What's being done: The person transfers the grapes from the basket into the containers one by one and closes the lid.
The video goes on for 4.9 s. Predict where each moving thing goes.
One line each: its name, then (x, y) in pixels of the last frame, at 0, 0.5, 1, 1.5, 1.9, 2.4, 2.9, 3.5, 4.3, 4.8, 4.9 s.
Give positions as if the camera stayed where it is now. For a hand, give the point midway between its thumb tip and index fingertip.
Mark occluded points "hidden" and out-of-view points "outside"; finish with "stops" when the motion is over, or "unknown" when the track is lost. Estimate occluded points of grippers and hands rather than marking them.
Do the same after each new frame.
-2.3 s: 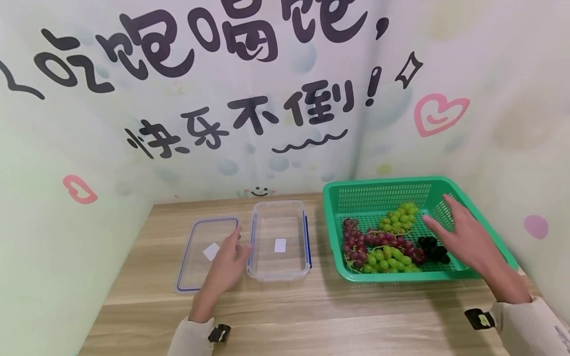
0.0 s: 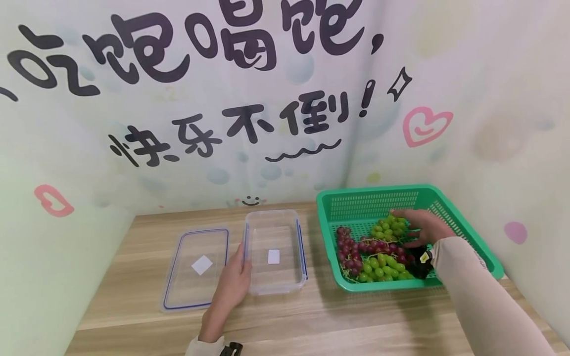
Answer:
small green grape bunch: (390, 228) (388, 229) (386, 230) (387, 229) (385, 225) (379, 215) (371, 207) (347, 204) (315, 212) (299, 217) (295, 218)
right hand: (400, 212) (393, 215) (390, 219) (392, 217) (393, 211) (385, 201) (374, 193) (349, 187) (319, 192) (303, 198) (299, 200)

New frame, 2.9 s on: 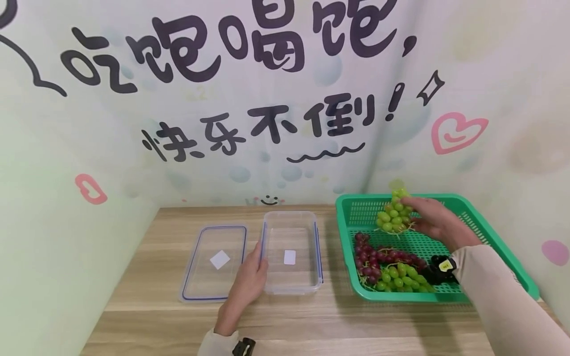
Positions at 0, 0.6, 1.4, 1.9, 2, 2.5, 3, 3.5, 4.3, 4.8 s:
small green grape bunch: (394, 214) (368, 209) (334, 215) (318, 219) (314, 220) (297, 230) (286, 237) (280, 243) stops
right hand: (397, 199) (370, 192) (339, 195) (322, 200) (318, 202) (299, 211) (287, 220) (283, 224) stops

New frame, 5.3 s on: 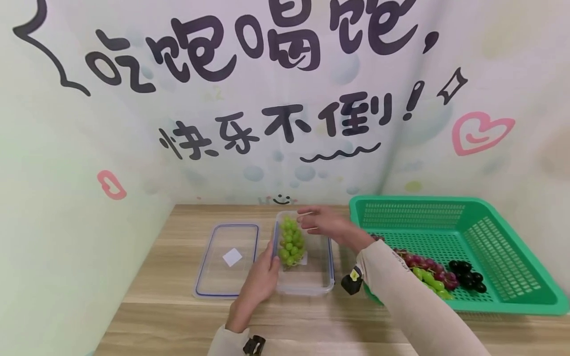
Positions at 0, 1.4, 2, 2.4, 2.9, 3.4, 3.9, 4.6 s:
long red grape bunch: (427, 265) (427, 265) (427, 265) (424, 262) (424, 263) (424, 263) (421, 253) (408, 234)
right hand: (298, 216) (401, 245) (404, 256) (405, 259) (405, 260) (409, 258) (405, 244) (398, 218)

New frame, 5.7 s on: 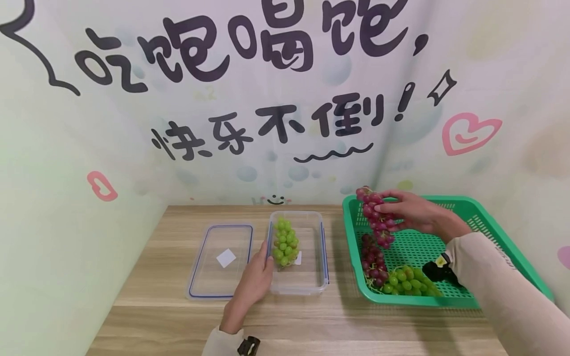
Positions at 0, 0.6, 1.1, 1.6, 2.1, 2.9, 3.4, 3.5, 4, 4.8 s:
long red grape bunch: (377, 217) (357, 215) (334, 217) (318, 224) (308, 235) (308, 251) stops
right hand: (374, 203) (354, 200) (335, 205) (320, 211) (307, 220) (313, 222) (342, 217) (348, 220) (391, 261) (397, 278)

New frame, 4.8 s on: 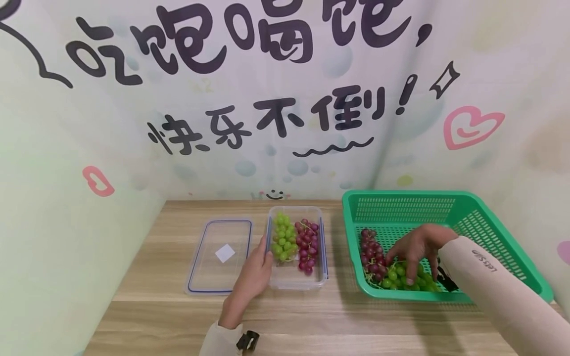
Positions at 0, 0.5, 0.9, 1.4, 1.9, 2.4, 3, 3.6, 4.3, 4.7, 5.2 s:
large green grape bunch: (409, 278) (411, 274) (413, 270) (407, 249) (384, 231) (357, 224) (313, 233) (294, 250) (292, 268) (293, 270) (283, 272)
right hand: (396, 273) (402, 267) (410, 260) (406, 241) (386, 225) (358, 216) (317, 227) (298, 245) (295, 268) (290, 262) (274, 270)

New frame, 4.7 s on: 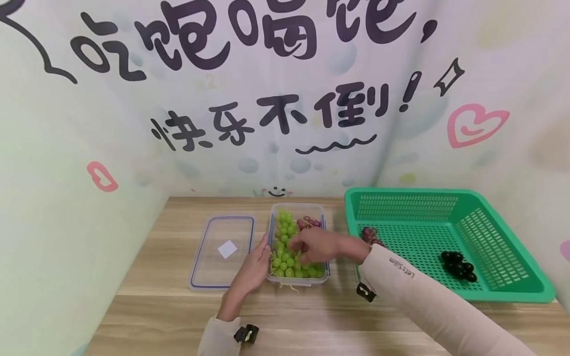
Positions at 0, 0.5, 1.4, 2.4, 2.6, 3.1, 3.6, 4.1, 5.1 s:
large green grape bunch: (295, 266) (285, 268) (281, 265) (296, 265) stops
compact red grape bunch: (371, 237) (371, 237) (371, 237) (371, 237) (371, 237) (371, 237) (376, 258) (373, 256) (369, 255)
right hand: (292, 258) (276, 266) (291, 278) (321, 223) (342, 208) (373, 227) (372, 237) stops

